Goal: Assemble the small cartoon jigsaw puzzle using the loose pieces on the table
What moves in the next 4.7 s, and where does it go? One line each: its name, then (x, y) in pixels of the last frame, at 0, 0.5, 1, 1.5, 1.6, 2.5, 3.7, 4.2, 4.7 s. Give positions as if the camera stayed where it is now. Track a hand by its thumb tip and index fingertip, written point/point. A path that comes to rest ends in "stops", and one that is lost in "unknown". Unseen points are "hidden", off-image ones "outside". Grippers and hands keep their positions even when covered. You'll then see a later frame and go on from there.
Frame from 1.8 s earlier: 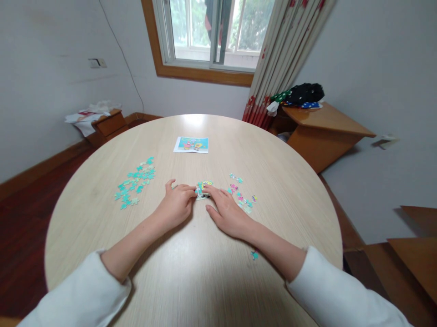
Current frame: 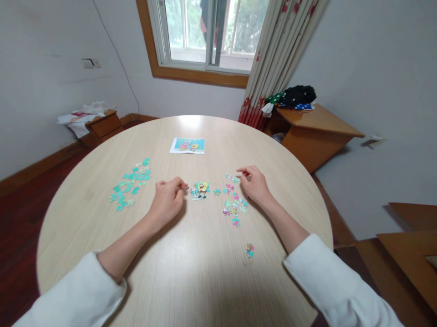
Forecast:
teal and white puzzle piece: (236, 195) (236, 195) (236, 195) (236, 195) (236, 195) (237, 197) (236, 195) (239, 186) (239, 189)
right hand: (243, 177)/(235, 173) (238, 177)/(236, 176) (241, 177)/(239, 180) (237, 189)/(235, 192) (236, 191)/(234, 194) (236, 204)/(234, 201) (234, 196)/(238, 193) (238, 184)/(236, 186) (237, 186)/(238, 183)

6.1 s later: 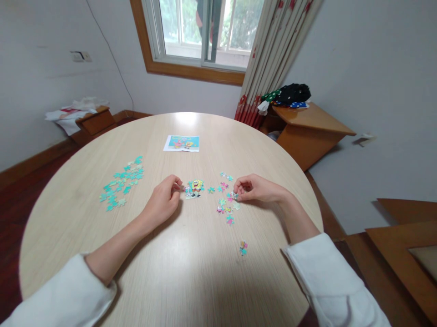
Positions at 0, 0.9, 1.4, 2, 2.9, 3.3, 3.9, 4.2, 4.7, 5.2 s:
teal and white puzzle piece: (235, 195) (204, 204) (202, 205) (184, 184) (184, 185) (184, 185) (184, 183) (183, 181) stops
left hand: (175, 192)/(182, 187) (200, 211)/(207, 197) (198, 206)/(201, 207) (183, 181)/(183, 180) (183, 182)/(183, 183) (183, 182)/(183, 183) (181, 181)/(181, 180) (180, 179)/(180, 179) (181, 179)/(182, 177) (178, 177)/(181, 175)
right hand: (236, 201)/(237, 196) (202, 205)/(204, 200) (200, 206)/(200, 202) (199, 214)/(191, 197) unknown

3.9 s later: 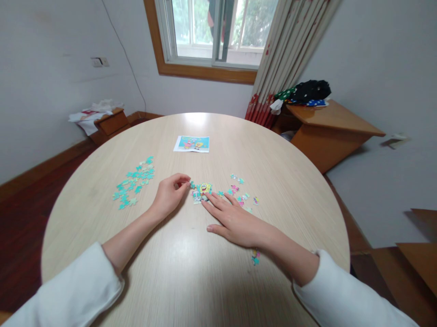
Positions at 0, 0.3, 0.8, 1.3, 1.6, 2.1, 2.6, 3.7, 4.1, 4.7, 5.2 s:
teal and white puzzle piece: (193, 184) (192, 182) (193, 181) (190, 180) (191, 181) (210, 197) (221, 195) (217, 206) stops
left hand: (190, 183)/(190, 182) (189, 181)/(189, 180) (191, 180)/(191, 178) (188, 178)/(191, 176) (188, 179)/(191, 176) (204, 197)/(207, 199) (193, 183)/(193, 189) (182, 175)/(180, 182) (163, 166)/(162, 173) (143, 164)/(140, 171) (146, 167)/(143, 175)
right hand: (206, 229)/(200, 203) (205, 228)/(200, 202) (206, 229)/(201, 202) (206, 228)/(199, 205) (206, 225)/(199, 205) (215, 199)/(210, 199) (226, 197)/(228, 202) (243, 182)/(240, 184) (246, 182)/(244, 182) (256, 172)/(255, 172) (255, 176)/(257, 180)

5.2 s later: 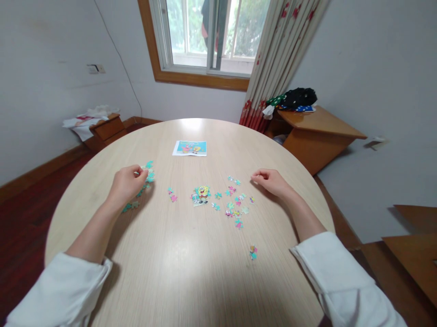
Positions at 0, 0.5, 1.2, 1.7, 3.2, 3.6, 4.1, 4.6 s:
pink puzzle piece: (173, 198) (173, 198) (173, 198) hidden (226, 246) stops
teal puzzle piece with pink tip: (170, 191) (170, 191) (170, 191) hidden hidden hidden hidden (216, 236)
left hand: (147, 171)/(143, 179) (144, 170)/(140, 178) (162, 177)/(161, 171) (179, 197)/(178, 186) (233, 287)/(240, 247) unknown
right hand: (250, 178)/(252, 181) (248, 178)/(250, 181) (248, 179)/(250, 183) (248, 180)/(250, 183) (246, 182)/(247, 184) (238, 182)/(238, 180) stops

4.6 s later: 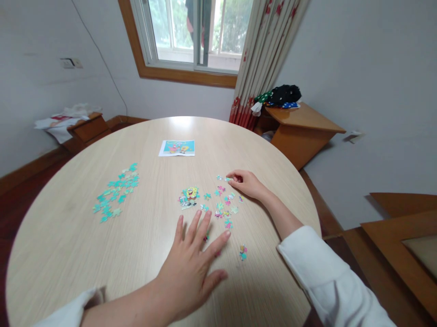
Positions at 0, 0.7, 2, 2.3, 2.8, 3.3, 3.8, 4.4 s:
left hand: (220, 269)/(228, 234) (222, 265)/(210, 227) (222, 265)/(209, 234) (220, 263)/(212, 228) (219, 263)/(209, 235) (219, 262)/(210, 234) stops

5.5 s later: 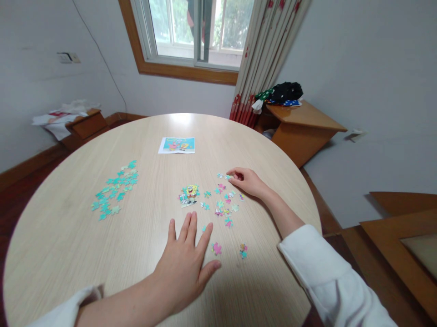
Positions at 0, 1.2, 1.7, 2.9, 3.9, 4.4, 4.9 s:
teal, yellow and pink puzzle piece: (243, 251) (243, 251) (243, 251) hidden (195, 149) (184, 121) (186, 100)
left hand: (219, 259)/(210, 226) (215, 261)/(223, 235) (241, 306)/(253, 261) (243, 295)/(239, 297) (191, 153)/(197, 152) (181, 120)/(186, 117) (194, 105)/(180, 87)
right hand: (229, 180)/(226, 176) (232, 189)/(226, 171) (230, 195)/(222, 176) (229, 180)/(226, 177) (200, 150)/(196, 157) (180, 106)/(175, 110) (186, 94)/(177, 97)

